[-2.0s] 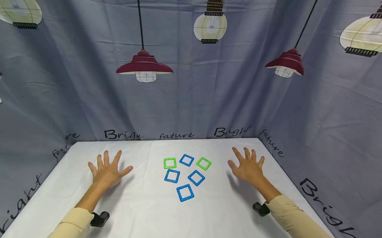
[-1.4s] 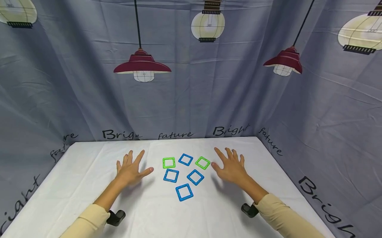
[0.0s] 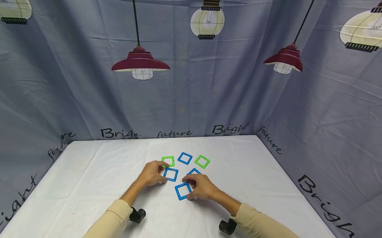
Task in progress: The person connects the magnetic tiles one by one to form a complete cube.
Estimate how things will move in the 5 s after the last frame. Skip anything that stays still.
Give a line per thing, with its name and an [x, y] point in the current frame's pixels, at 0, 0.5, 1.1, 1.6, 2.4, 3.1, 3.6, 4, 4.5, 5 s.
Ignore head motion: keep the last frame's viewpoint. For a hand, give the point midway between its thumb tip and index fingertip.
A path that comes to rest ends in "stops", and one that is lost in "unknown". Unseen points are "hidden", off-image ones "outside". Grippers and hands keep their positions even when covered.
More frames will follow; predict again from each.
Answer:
blue square magnetic tile with orange back: [171, 175] [167, 176] [155, 181] [156, 183] [155, 183] [156, 182] [160, 179] [161, 180] [156, 180] [156, 180]
blue square magnetic tile: [183, 191] [183, 190] [174, 184] [171, 183] [170, 183] [170, 183] [170, 183] [169, 183] [164, 183] [164, 183]
left hand: [172, 174] [169, 178] [157, 183] [158, 185] [158, 185] [157, 183] [163, 177] [165, 176] [161, 177] [160, 176]
right hand: [189, 190] [189, 190] [180, 184] [177, 182] [176, 184] [176, 183] [176, 183] [176, 184] [171, 184] [175, 159]

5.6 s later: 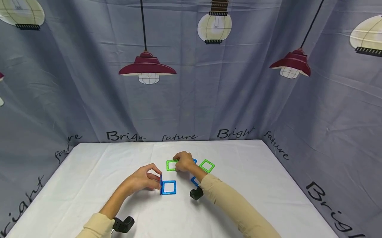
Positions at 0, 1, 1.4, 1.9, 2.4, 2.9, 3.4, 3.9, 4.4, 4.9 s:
green square magnetic tile: [173, 165] [169, 174] [169, 175] [169, 174] [169, 174] [169, 173] [168, 175] stops
right hand: [179, 164] [176, 174] [176, 174] [176, 174] [176, 173] [176, 169] [177, 171] stops

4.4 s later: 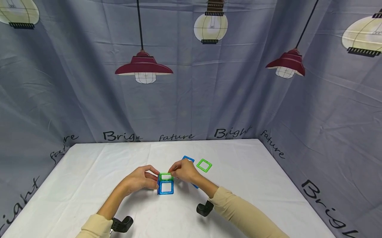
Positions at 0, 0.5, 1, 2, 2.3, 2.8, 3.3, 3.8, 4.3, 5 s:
blue square magnetic tile: [195, 185] [195, 185] [195, 185] [195, 185] [197, 182] [188, 186] [184, 188] stops
right hand: [175, 173] [175, 173] [177, 170] [205, 177] [204, 180] [194, 184] [189, 186] [186, 188] [188, 188] [187, 185]

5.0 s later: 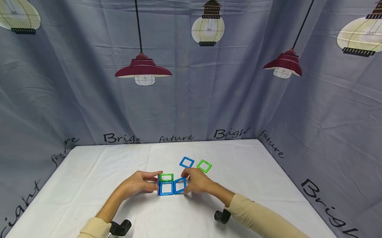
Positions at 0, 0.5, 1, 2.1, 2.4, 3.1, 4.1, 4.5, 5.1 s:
blue square magnetic tile with orange back: [159, 185] [159, 185] [159, 185] [160, 184] [160, 184] [161, 185] [175, 185] stops
blue square magnetic tile: [167, 188] [167, 188] [167, 188] [168, 187] [167, 187] [169, 186] [175, 182] stops
blue square magnetic tile: [180, 186] [176, 183] [174, 183] [175, 182] [175, 182] [176, 179] [172, 171] stops
left hand: [165, 180] [165, 180] [166, 179] [166, 179] [166, 179] [164, 179] [171, 177] stops
right hand: [187, 185] [178, 182] [177, 183] [179, 182] [179, 181] [181, 181] [182, 170] [182, 173] [182, 173]

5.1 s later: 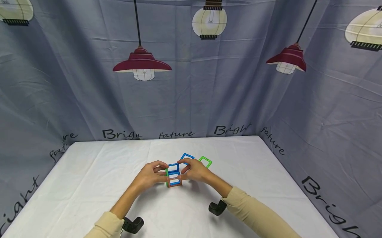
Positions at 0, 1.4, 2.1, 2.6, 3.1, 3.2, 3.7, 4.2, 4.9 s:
blue square magnetic tile: [187, 157] [187, 157] [187, 159] [185, 160] [188, 169] [188, 170] [187, 176] stops
right hand: [182, 171] [196, 158] [194, 160] [194, 162] [195, 170] [195, 171] [195, 176] [194, 177] [194, 171]

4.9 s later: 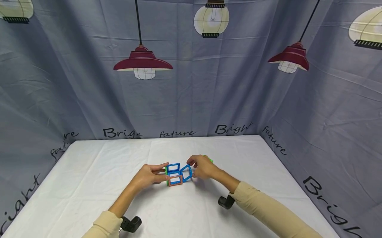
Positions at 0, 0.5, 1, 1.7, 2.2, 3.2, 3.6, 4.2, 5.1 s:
green square magnetic tile: [211, 161] [211, 161] [211, 161] [211, 161] [211, 161] [205, 162] [201, 161] [183, 163] [174, 170]
right hand: [195, 170] [189, 169] [186, 170] [193, 162] [207, 155] [210, 162] [206, 161] [188, 164] [179, 170]

